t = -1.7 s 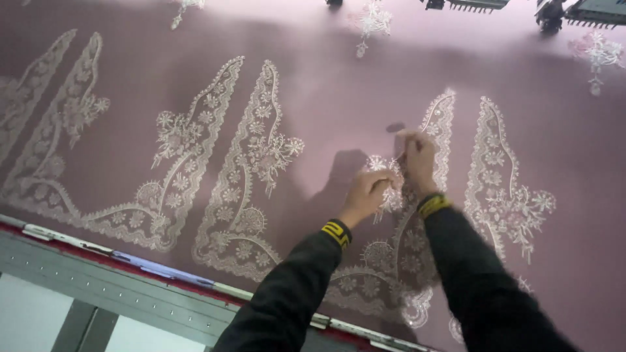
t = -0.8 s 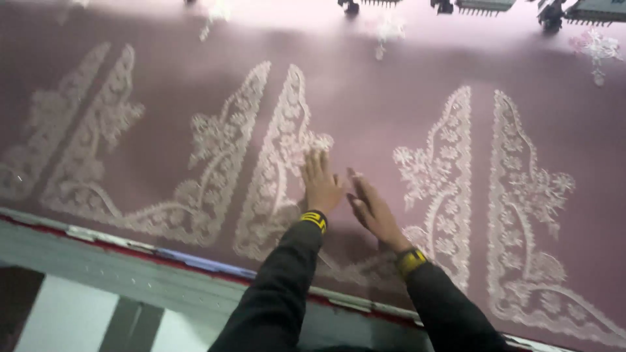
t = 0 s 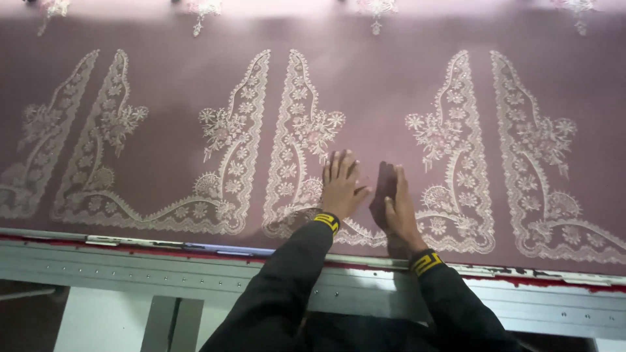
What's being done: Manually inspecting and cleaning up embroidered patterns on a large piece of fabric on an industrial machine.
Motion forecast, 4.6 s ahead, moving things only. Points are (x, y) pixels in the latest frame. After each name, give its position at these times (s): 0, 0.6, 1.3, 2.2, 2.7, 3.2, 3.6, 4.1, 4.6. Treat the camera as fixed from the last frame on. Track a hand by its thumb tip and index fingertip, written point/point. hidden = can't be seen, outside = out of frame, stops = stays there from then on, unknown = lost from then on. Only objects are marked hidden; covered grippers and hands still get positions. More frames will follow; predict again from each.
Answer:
left hand: (371, 190)/(358, 162) (353, 214)/(355, 215) (332, 241)/(337, 239) (308, 155)/(293, 142) (304, 127)/(300, 131) (303, 118)/(300, 124) (329, 97)/(325, 105) (301, 99)/(298, 100) (303, 97)/(301, 99)
right hand: (386, 201)/(399, 168) (379, 245)/(370, 228) (363, 283)/(356, 265) (335, 199)/(330, 189) (335, 174)/(328, 159) (337, 171)/(328, 156) (336, 168)/(329, 155) stops

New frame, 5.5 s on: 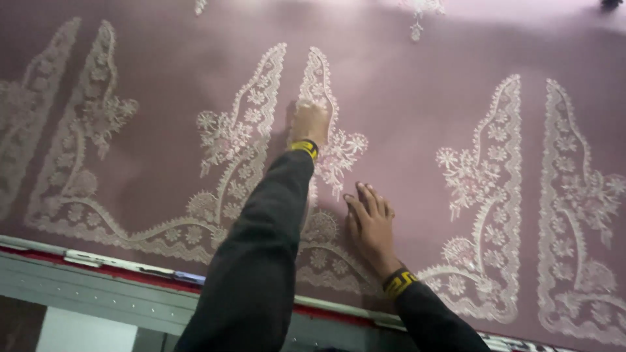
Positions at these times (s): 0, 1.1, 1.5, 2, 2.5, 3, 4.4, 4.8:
left hand: (324, 113)/(318, 114) (326, 100)/(320, 101) (320, 93)/(312, 90) (323, 91)/(318, 94) (374, 138)/(368, 140) (329, 111)/(325, 116) (334, 151)/(332, 124) (348, 228)/(358, 212)
right hand: (350, 213)/(345, 198) (352, 210)/(347, 197) (353, 210)/(347, 197) (351, 209)/(347, 197) (351, 210)/(346, 196) (351, 204)/(348, 185) (353, 210)/(348, 192) (359, 218)/(368, 189)

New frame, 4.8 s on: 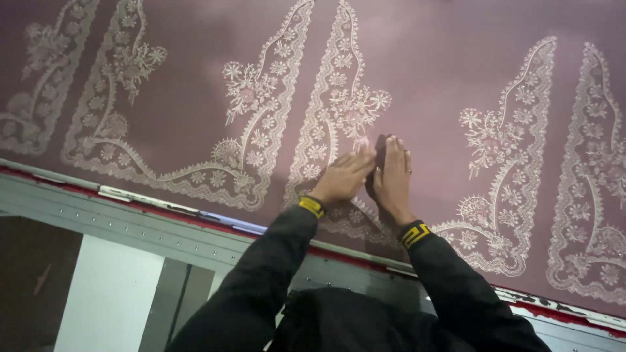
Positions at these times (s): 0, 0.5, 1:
left hand: (367, 176)/(378, 161) (345, 172)/(347, 150) (356, 177)/(358, 171)
right hand: (378, 169)/(389, 139) (362, 185)/(359, 157) (350, 219)/(351, 206)

